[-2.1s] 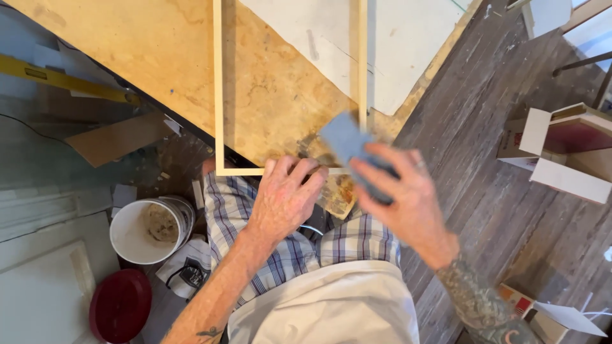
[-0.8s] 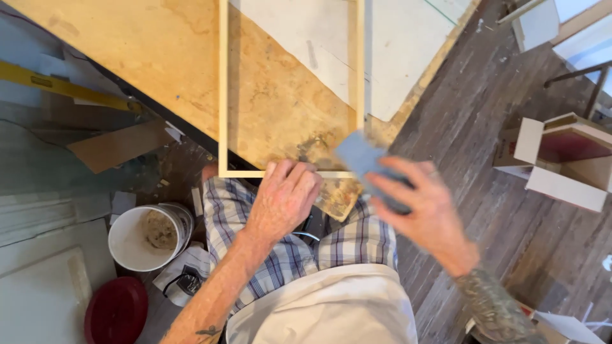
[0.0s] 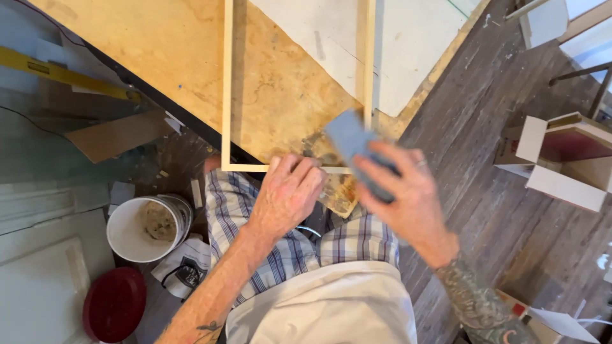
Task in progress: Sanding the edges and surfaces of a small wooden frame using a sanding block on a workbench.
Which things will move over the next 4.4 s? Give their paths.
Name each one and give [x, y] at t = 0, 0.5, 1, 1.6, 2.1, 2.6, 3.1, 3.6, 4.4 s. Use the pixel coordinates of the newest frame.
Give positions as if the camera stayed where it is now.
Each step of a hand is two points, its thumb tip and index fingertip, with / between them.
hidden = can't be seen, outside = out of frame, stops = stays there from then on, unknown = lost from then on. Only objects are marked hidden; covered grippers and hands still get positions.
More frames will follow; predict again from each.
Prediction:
blue-gray sanding block: [362, 156] [387, 158] [356, 173] [358, 166] [386, 154] [363, 176] [371, 147] [381, 172] [362, 152]
right hand: [355, 181]/[352, 161] [379, 183]/[377, 162] [353, 199]/[348, 179] [353, 191]/[348, 173] [381, 178]/[376, 157] [363, 200]/[354, 185] [366, 172]/[364, 152] [379, 197]/[373, 179] [356, 180]/[351, 161]

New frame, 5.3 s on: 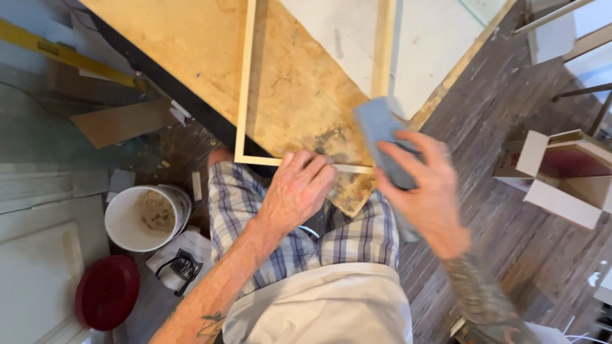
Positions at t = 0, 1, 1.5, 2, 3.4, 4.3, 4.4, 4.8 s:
blue-gray sanding block: [387, 143] [385, 146] [386, 176] [377, 147] [376, 175] [376, 152] [380, 172] [395, 168]
right hand: [377, 167]/[380, 143] [375, 169]/[377, 146] [380, 201]/[378, 181] [367, 172]/[369, 148] [371, 199]/[366, 183] [368, 177]/[367, 159] [377, 197]/[371, 181] [388, 192]/[387, 172]

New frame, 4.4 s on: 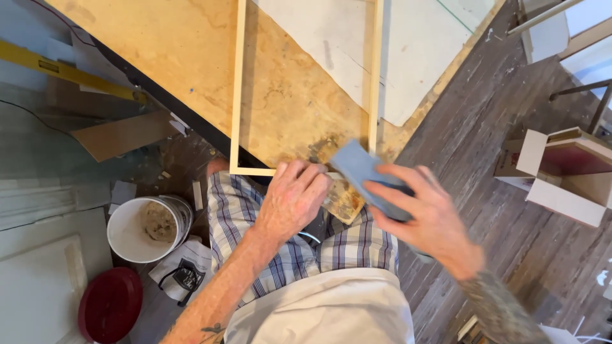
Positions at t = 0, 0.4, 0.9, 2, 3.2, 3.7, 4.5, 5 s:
blue-gray sanding block: [373, 180] [387, 174] [364, 165] [388, 170] [369, 184] [395, 159] [373, 188] [384, 157]
right hand: [371, 204]/[365, 188] [383, 198]/[380, 179] [358, 189]/[354, 169] [383, 195]/[381, 175] [369, 208]/[361, 192] [383, 187]/[381, 166] [369, 211]/[363, 194] [375, 180]/[376, 159]

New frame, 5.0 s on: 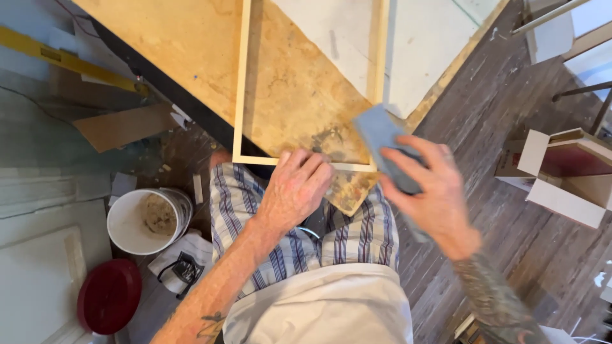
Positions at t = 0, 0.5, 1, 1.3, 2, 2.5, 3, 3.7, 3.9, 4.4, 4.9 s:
blue-gray sanding block: [390, 150] [376, 177] [366, 145] [385, 141] [378, 143] [366, 173] [394, 151] [390, 149] [395, 176] [380, 157] [403, 171]
right hand: [380, 173]/[382, 151] [369, 203]/[365, 184] [360, 174]/[359, 151] [376, 165]/[377, 142] [370, 167]/[369, 144] [362, 198]/[357, 180] [386, 175]/[384, 152] [382, 176]/[381, 154] [392, 202]/[387, 185] [376, 182]/[373, 164] [401, 197]/[398, 176]

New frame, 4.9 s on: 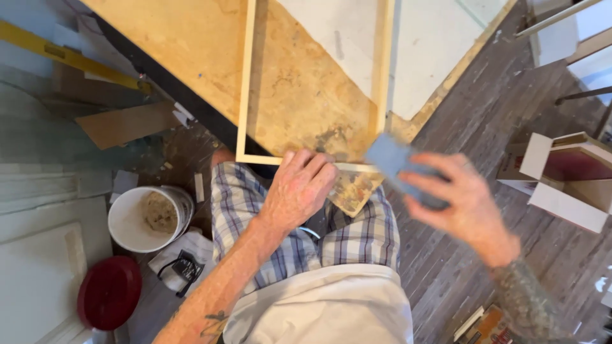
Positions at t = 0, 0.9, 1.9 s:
blue-gray sanding block: [406, 172] [376, 173] [389, 178]
right hand: [405, 199]/[402, 177] [374, 197]/[368, 181] [392, 203]/[385, 186]

